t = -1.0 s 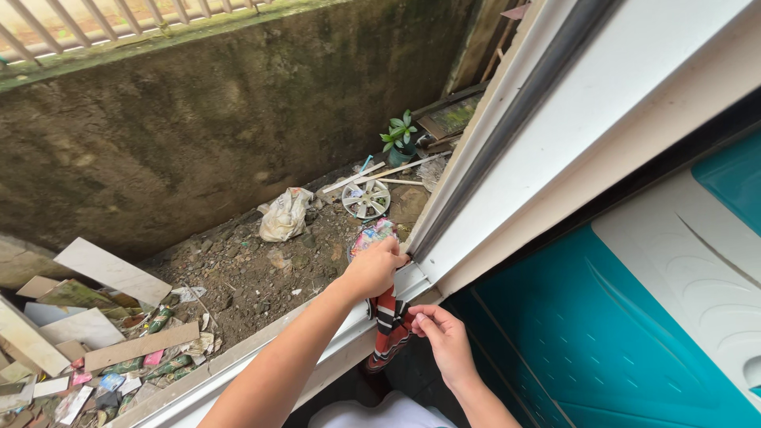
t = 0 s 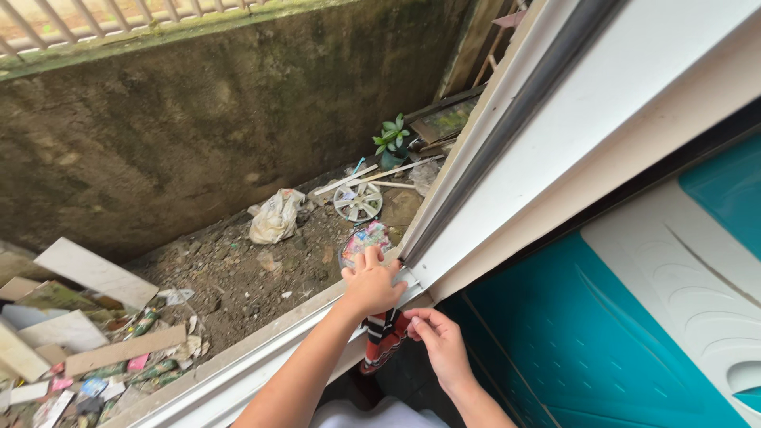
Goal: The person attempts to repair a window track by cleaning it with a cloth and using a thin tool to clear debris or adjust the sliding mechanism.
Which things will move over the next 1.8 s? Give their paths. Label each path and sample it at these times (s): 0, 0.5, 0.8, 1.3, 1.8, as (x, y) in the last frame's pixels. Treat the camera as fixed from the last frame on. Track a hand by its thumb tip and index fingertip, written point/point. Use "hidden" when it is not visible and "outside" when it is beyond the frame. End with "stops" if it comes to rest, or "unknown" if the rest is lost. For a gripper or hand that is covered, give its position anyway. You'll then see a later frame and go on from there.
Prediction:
red, black and white patterned cloth: (383, 334) (381, 336) (389, 335) (388, 338) (361, 350)
left hand: (406, 288)/(399, 267) (397, 294)/(397, 270) (410, 285)/(400, 263) (403, 278)/(389, 282) (349, 300)/(346, 293)
right hand: (416, 320)/(406, 316) (402, 315)/(392, 313) (417, 312)/(407, 309) (422, 312)/(411, 309) (391, 310)/(385, 296)

